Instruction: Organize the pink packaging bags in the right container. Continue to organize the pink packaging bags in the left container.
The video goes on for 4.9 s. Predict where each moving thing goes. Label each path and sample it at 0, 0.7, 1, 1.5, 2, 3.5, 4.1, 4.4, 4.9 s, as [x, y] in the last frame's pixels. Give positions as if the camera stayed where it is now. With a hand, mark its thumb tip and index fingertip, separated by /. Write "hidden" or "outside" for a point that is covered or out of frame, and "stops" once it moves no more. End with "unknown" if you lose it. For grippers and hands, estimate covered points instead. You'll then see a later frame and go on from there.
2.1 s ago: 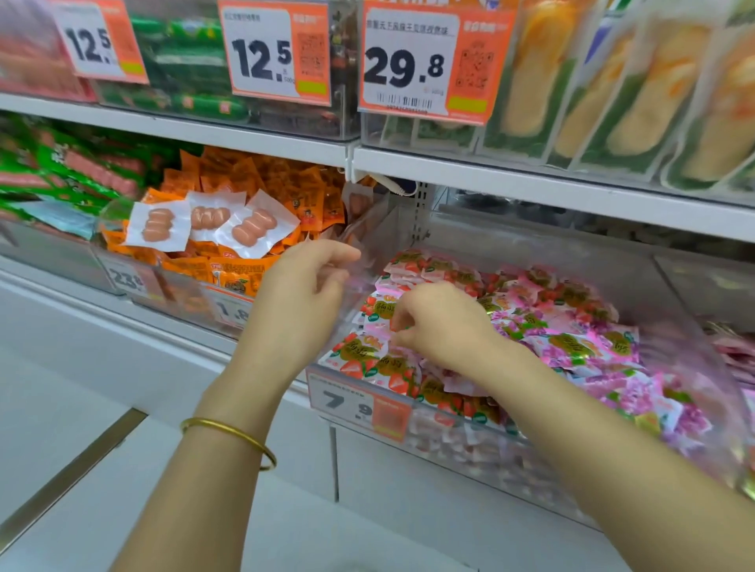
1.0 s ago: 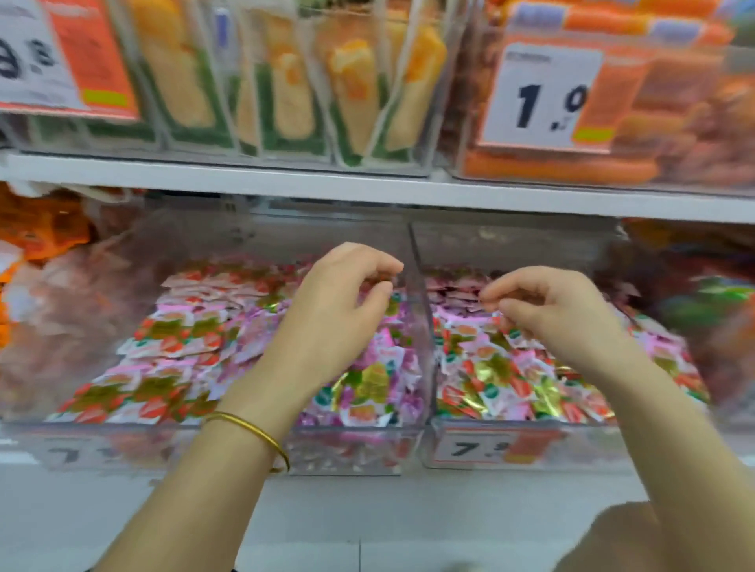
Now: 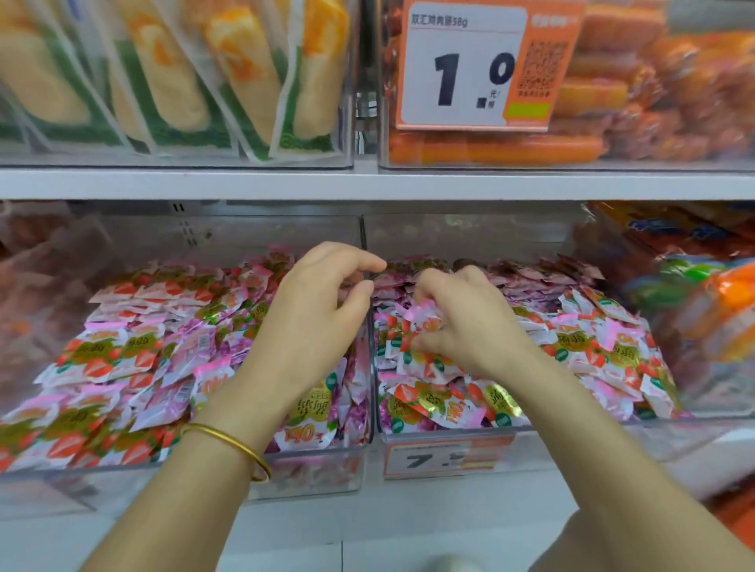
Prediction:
pink strawberry jelly pouches: [422, 330] [184, 323] [74, 331] [119, 349] [105, 346] [103, 343] hidden hidden hidden
pink grape jelly pouch: hidden hidden hidden hidden hidden [191, 387] [130, 336] [157, 317] [491, 297]
left hand: [364, 278]/[389, 260] [204, 338]/[174, 304] [21, 350]/[9, 326] [44, 389]/[71, 384] [109, 378]/[111, 370] [191, 400]/[172, 368] [143, 350]/[110, 288] [174, 337]/[147, 259] [373, 295]/[375, 237]
right hand: [402, 335]/[417, 296] [165, 302]/[179, 286] [74, 309]/[95, 294] [120, 317]/[145, 288] [141, 357]/[124, 334] [239, 328]/[235, 327] [226, 311]/[225, 317] [155, 280]/[163, 287] [495, 280]/[488, 284]

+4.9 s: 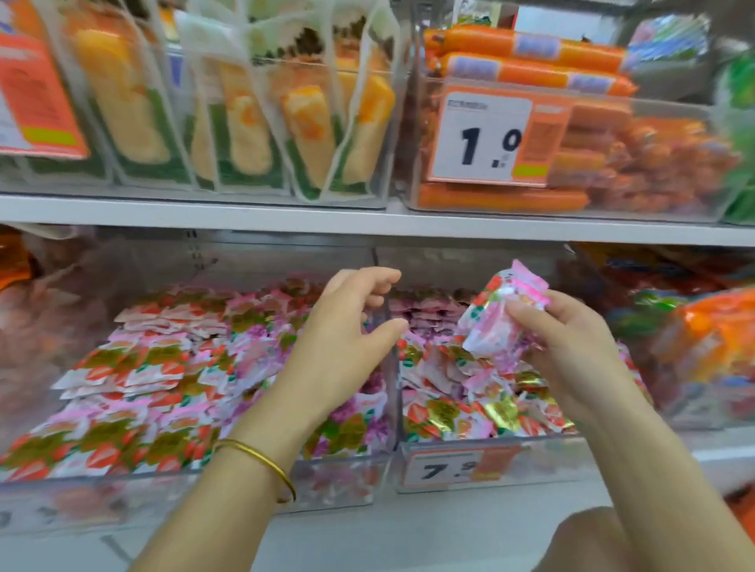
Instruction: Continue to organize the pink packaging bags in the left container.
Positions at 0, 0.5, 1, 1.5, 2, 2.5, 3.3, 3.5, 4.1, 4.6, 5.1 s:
pink grape jelly pouch: [501, 321] [475, 338] [462, 355] [507, 365] [452, 393] [534, 357] [461, 390] [449, 398] [448, 417] stops
pink strawberry jelly pouches: [481, 304] [455, 322] [438, 335] [434, 328] [419, 318] [425, 316] [435, 353] [428, 354] [426, 354] [418, 346] [433, 317]
left hand: [403, 316]/[405, 267] [414, 326]/[420, 298] [457, 333]/[442, 275] [437, 318]/[430, 297] [424, 304]/[413, 296] [429, 301]/[418, 286] [431, 362]/[443, 371] [412, 330]/[439, 332] [406, 327]/[429, 324] [408, 322]/[430, 314] [424, 300]/[413, 325]
right hand: [504, 306]/[499, 310] [471, 314]/[482, 294] [456, 333]/[460, 315] [493, 332]/[503, 327] [422, 412]/[467, 394] [491, 311]/[523, 322] [454, 368]/[454, 359] [451, 375]/[452, 361] [430, 387]/[421, 355] [418, 397]/[430, 367] [451, 291]/[446, 291]

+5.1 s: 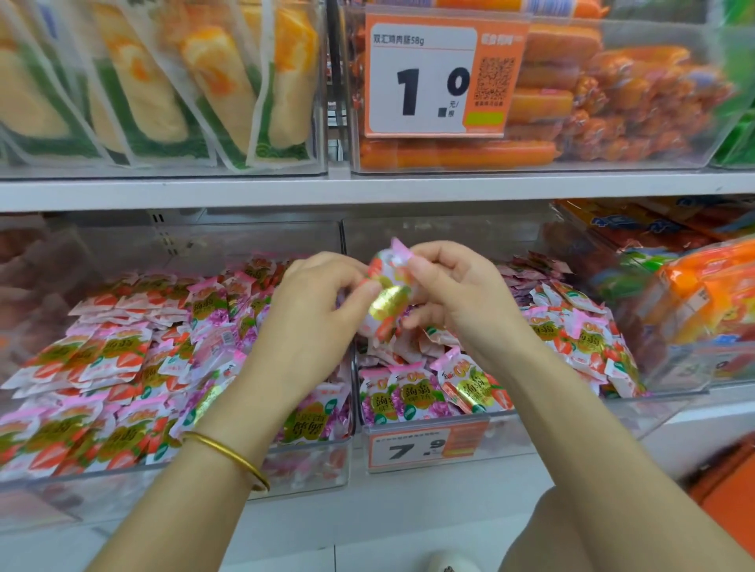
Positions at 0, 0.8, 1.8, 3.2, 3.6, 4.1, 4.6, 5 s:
pink strawberry jelly pouches: [387, 292] [335, 274] [360, 273] [352, 278] [357, 279] [357, 279] [340, 282] [61, 339]
pink strawberry jelly pouch: hidden hidden [436, 329] [475, 323] [471, 321] [461, 331] [434, 265] [188, 275]
left hand: [375, 275]/[365, 303] [326, 259]/[320, 271] [359, 262]/[351, 238] [350, 270]/[335, 241] [355, 269]/[341, 243] [354, 270]/[341, 241] [344, 281]/[336, 260] [76, 333]/[53, 329]
right hand: [406, 262]/[401, 263] [428, 283]/[443, 303] [417, 330]/[420, 304] [470, 309]/[498, 310] [469, 330]/[477, 288] [465, 339]/[453, 309] [424, 281]/[433, 271] [183, 299]/[177, 274]

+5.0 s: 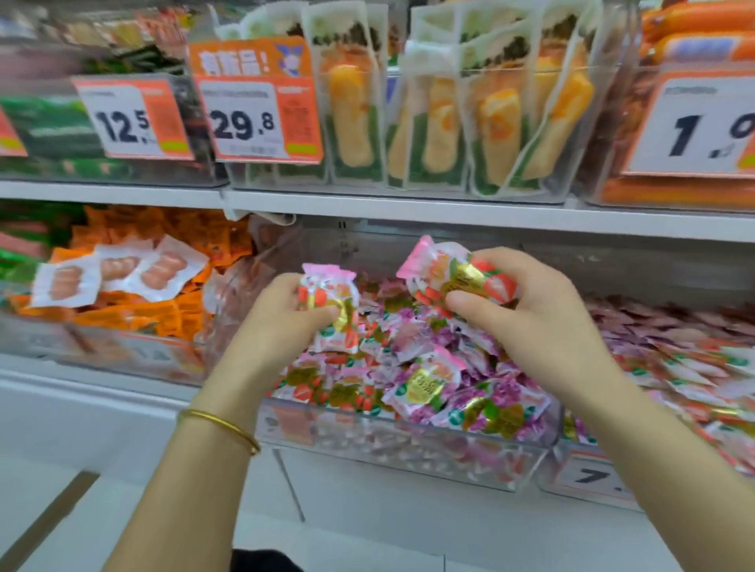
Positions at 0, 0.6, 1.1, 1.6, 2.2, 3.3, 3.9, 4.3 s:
pink strawberry jelly pouches: [330, 309] [304, 325] [314, 320] [321, 320] hidden hidden hidden hidden
pink strawberry jelly pouch: [454, 276] [381, 281] [359, 320] [363, 331] hidden hidden hidden hidden
pink grape jelly pouch: hidden hidden hidden hidden hidden [401, 303] [425, 281] [482, 282]
pink grape jelly pouch: hidden hidden hidden hidden [419, 339] [419, 339] [425, 333] [428, 316]
left hand: [338, 307]/[329, 301] [356, 385]/[323, 346] [330, 345]/[336, 345] [324, 349]/[313, 364] [373, 349]/[373, 318] [393, 332]/[366, 349] [414, 335]/[406, 329] [433, 313]/[418, 305]
right hand: [442, 294]/[452, 275] [378, 276]/[382, 285] [359, 293]/[375, 298] [361, 307]/[365, 317] [391, 304]/[380, 303] [419, 308]/[420, 298] [438, 282]/[447, 280] [486, 276]/[487, 260]

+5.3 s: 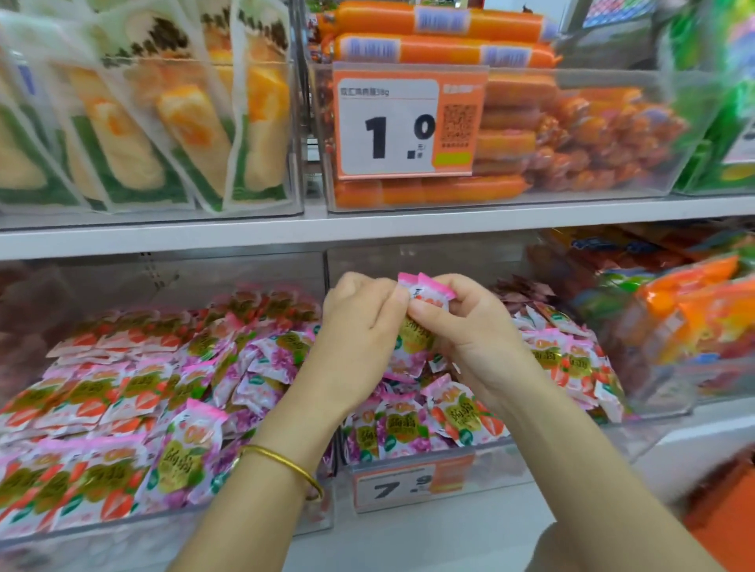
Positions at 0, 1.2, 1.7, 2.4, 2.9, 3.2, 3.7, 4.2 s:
pink grape jelly pouch: [415, 327] [372, 365] [403, 356] stops
pink strawberry jelly pouches: hidden hidden hidden [454, 340] [433, 321] [391, 278] [341, 327] [160, 353]
left hand: [401, 289]/[400, 326] [341, 307]/[362, 290] [350, 299]/[371, 285] [357, 304]/[377, 293] [374, 294]/[391, 279] [420, 284]/[368, 237] [355, 331]/[336, 274] [133, 371]/[108, 326]
right hand: [404, 304]/[412, 297] [375, 370]/[368, 366] [430, 342]/[432, 334] [484, 364]/[486, 353] [475, 328]/[474, 329] [433, 304]/[430, 304] [362, 315]/[372, 267] [134, 334]/[155, 334]

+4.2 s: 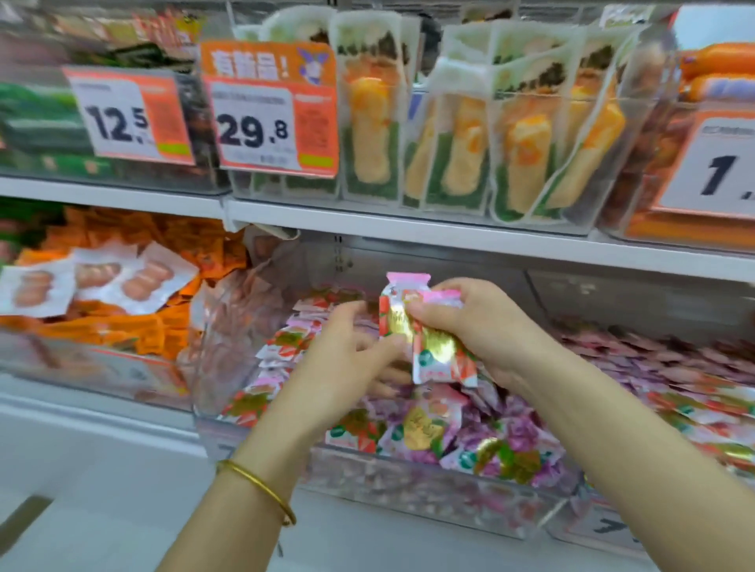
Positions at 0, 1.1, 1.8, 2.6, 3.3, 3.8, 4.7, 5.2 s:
pink strawberry jelly pouches: [425, 330] [347, 352] hidden hidden hidden hidden hidden hidden
pink grape jelly pouch: hidden [397, 367] [401, 345] [353, 318] [624, 349] [686, 355] hidden hidden
pink grape jelly pouch: hidden hidden hidden [420, 317] [680, 379] [713, 358] [658, 349] hidden
pink strawberry jelly pouch: hidden hidden hidden hidden hidden hidden [674, 401] [658, 409]
left hand: [404, 340]/[376, 298] [288, 361]/[317, 336] [381, 328]/[373, 297] [352, 308]/[351, 299] [614, 348]/[621, 326] [578, 334]/[580, 312] [577, 329]/[580, 314] [577, 333]/[579, 322]
right hand: [403, 310]/[418, 313] [387, 301]/[372, 304] [401, 324]/[401, 315] [426, 318]/[419, 304] [648, 350]/[647, 347] [693, 331]/[706, 335] [660, 324]/[649, 328] [662, 412]/[669, 387]

